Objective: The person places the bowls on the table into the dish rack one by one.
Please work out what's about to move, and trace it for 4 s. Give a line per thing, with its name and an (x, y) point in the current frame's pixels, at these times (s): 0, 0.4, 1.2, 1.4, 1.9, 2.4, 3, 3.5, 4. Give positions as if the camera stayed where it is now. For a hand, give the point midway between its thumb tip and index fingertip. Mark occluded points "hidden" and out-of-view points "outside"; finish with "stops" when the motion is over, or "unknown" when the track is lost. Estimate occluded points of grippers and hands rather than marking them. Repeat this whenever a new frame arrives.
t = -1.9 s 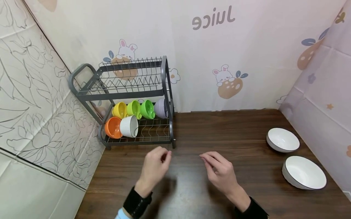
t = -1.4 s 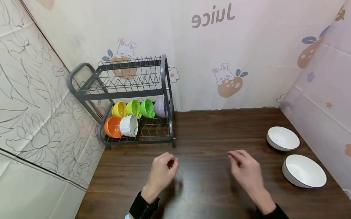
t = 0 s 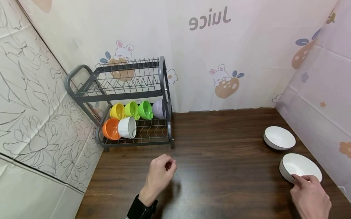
white textured bowl with dark rim: (299, 168) (299, 169) (277, 151) (272, 149) (260, 143) (253, 139) (241, 138) (228, 136) (215, 138)
left hand: (179, 165) (179, 165) (178, 164) (178, 164) (178, 165) (178, 165) (181, 163) (192, 158) (200, 152)
right hand: (305, 182) (304, 181) (282, 165) (278, 162) (265, 156) (258, 154) (248, 152) (237, 151) (225, 154)

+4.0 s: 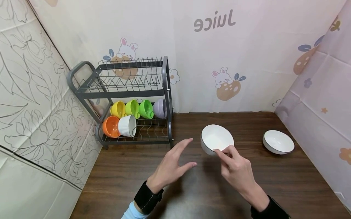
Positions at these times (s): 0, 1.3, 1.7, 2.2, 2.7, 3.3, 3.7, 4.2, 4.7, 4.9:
white textured bowl with dark rim: (217, 139) (189, 147) (167, 139) (151, 134) (142, 127) (141, 124) (141, 125) (142, 125) stops
left hand: (200, 153) (191, 153) (172, 146) (157, 140) (149, 131) (147, 127) (146, 126) stops
right hand: (225, 156) (202, 162) (207, 155) (212, 156) (215, 157) stops

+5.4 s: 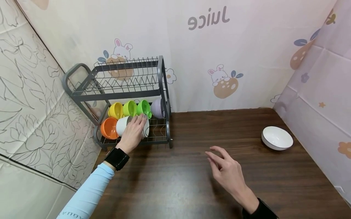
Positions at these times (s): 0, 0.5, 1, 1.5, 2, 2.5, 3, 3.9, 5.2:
white bowl with dark rim: (277, 138) (277, 138) (277, 138) (276, 138) (276, 139) (276, 140) (272, 138) (258, 131) (222, 124)
left hand: (149, 127) (152, 126) (156, 134) (166, 146) (172, 150) (173, 151) (174, 150) (176, 149) (180, 143)
right hand: (213, 158) (219, 155) (258, 144) (279, 149) (280, 149) (278, 149) (275, 147) (264, 143) (230, 139)

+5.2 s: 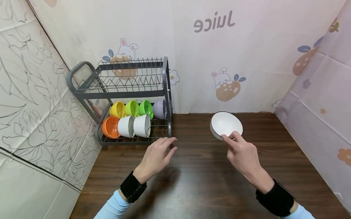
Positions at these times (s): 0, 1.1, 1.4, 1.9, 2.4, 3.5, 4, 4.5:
white bowl with dark rim: (226, 127) (190, 129) (185, 133) (179, 131) (159, 129) (155, 124) (156, 124) (157, 126)
left hand: (182, 145) (184, 136) (184, 138) (180, 137) (163, 134) (161, 126) stops
right hand: (233, 142) (201, 146) (196, 150) (189, 148) (188, 141) stops

